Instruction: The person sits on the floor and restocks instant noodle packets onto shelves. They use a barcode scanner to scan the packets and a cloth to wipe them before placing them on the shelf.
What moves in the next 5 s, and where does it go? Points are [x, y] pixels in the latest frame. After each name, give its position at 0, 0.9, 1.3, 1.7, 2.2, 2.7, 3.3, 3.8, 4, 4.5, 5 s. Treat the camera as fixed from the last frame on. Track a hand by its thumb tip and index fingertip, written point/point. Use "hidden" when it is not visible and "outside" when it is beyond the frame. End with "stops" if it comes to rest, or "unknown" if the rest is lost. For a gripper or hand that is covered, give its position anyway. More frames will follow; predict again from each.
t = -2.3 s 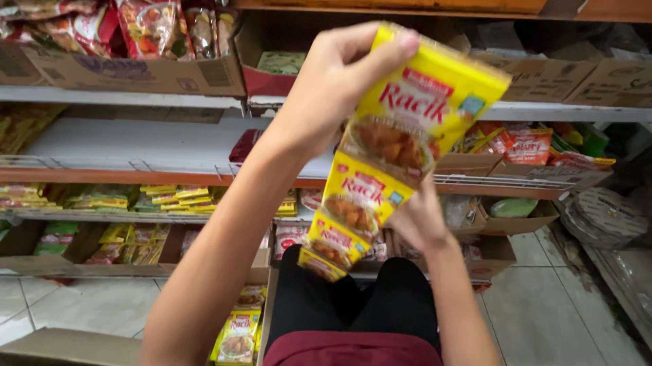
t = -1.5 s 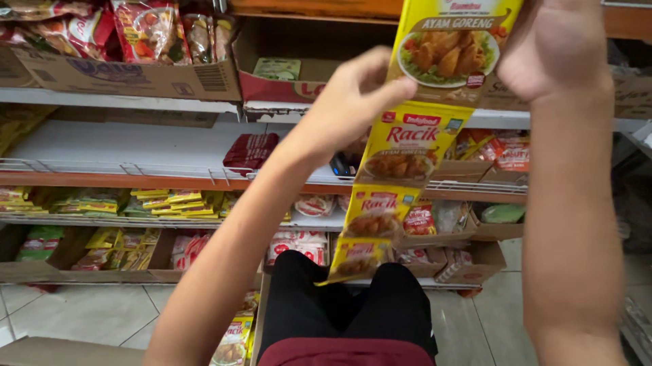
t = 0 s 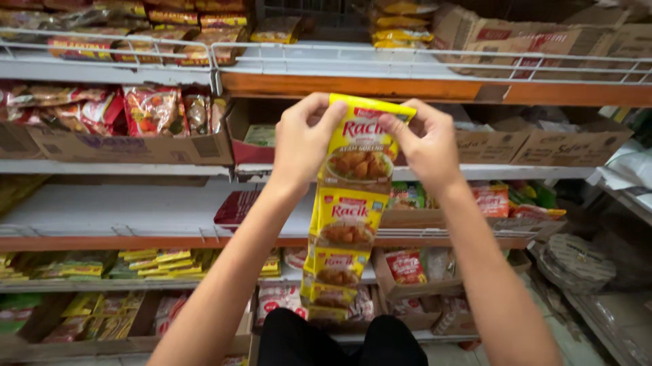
yellow Racik sachet strip: [351, 198] [360, 207] [357, 200] [353, 195] [371, 264] [354, 242] [351, 237] [338, 241] [351, 239] [381, 243] [340, 302]
folded yellow Racik sachet stack: hidden hidden hidden hidden hidden hidden hidden hidden hidden [325, 304] [301, 351]
left hand: [343, 106]/[339, 106] [365, 143]/[365, 134] [354, 136]/[352, 118] [346, 147]/[344, 131] [352, 323]/[368, 314] [348, 266]/[324, 224] [352, 240]/[339, 234] [339, 233]/[329, 229] [340, 271]/[324, 236] [300, 312]/[292, 307] [298, 351]/[302, 334]
right hand: [383, 118]/[384, 123] [349, 249]/[350, 234] [351, 233]/[352, 222] [355, 234]/[353, 236] [390, 206]/[373, 206] [379, 212]/[376, 210] [382, 218]/[366, 210] [353, 246]/[348, 239] [371, 238]/[366, 236] [402, 247]/[387, 239] [365, 308]/[351, 296]

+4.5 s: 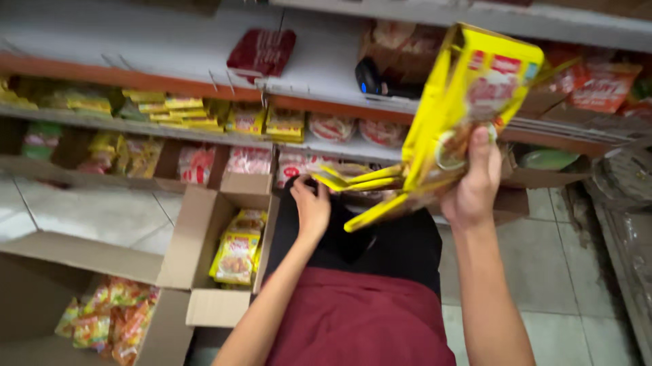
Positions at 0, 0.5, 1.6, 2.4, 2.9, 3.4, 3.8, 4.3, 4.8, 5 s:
yellow Racik sachet strip: [464, 122] [390, 189] [261, 148] [278, 128] [283, 124] stops
folded yellow Racik sachet stack: [351, 181] [324, 225] [250, 197] [240, 129] [248, 130] [242, 118] stops
second yellow Racik sachet strip: [237, 254] [237, 254] [237, 254] [237, 254] [237, 254] [237, 254] [246, 242] [246, 237] [233, 224] [237, 221]
left hand: [322, 183]/[314, 176] [317, 221]/[323, 205] [254, 208]/[253, 192] [238, 132]/[236, 129] [249, 126]/[239, 131] [239, 216]/[245, 210] [260, 253]/[231, 243] [248, 250]/[217, 241] [231, 228]/[202, 227] [238, 228]/[203, 217]
right hand: [483, 131]/[458, 118] [406, 197]/[389, 179] [278, 158]/[278, 156] [265, 121]/[271, 117] [269, 141]/[272, 134] [235, 209]/[227, 203] [250, 213]/[253, 208] [256, 221]/[257, 219] [240, 236]/[236, 247] [239, 254]/[242, 258]

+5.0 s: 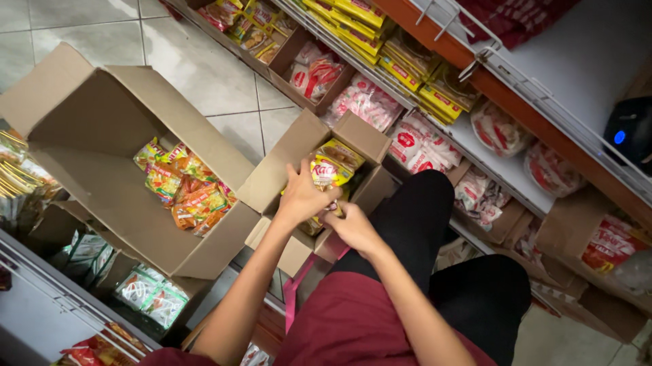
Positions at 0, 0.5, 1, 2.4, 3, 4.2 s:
second yellow Racik sachet strip: [331, 171] [331, 190] [350, 184] [537, 236] [539, 208] [509, 187]
black barcode scanner: [632, 130] [632, 130] [632, 130] [632, 130] [632, 126] [515, 260]
left hand: [336, 192]/[306, 155] [310, 225]/[297, 196] [319, 204]/[310, 191] [517, 243]/[520, 188] [543, 190]/[533, 182] [515, 166]/[506, 161]
right hand: [321, 214]/[319, 214] [361, 201]/[350, 199] [407, 189]/[396, 186] [599, 253]/[595, 240] [643, 162]/outside [516, 285]/[493, 260]

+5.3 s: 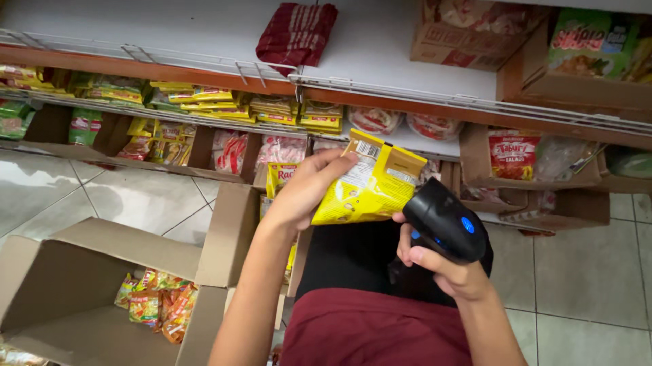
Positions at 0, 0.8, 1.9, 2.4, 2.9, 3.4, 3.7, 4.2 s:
second yellow Racik sachet strip: [367, 183] [355, 198] [369, 186] [367, 195] [340, 200] [338, 166] [336, 167] [343, 183]
black barcode scanner: [446, 224] [447, 164] [437, 214] [448, 198] [433, 172] [387, 247] [405, 240] [417, 205]
left hand: [351, 158]/[365, 161] [351, 196]/[349, 170] [360, 172]/[360, 160] [357, 230]/[356, 210] [336, 210]/[334, 187] [336, 181]/[333, 157] [334, 185]/[329, 157] [319, 180]/[334, 155]
right hand: [412, 257]/[401, 216] [421, 179]/[420, 167] [405, 241]/[405, 208] [422, 220]/[419, 184] [407, 195]/[406, 170] [366, 277]/[366, 260] [380, 266]/[376, 239] [397, 242]/[379, 206]

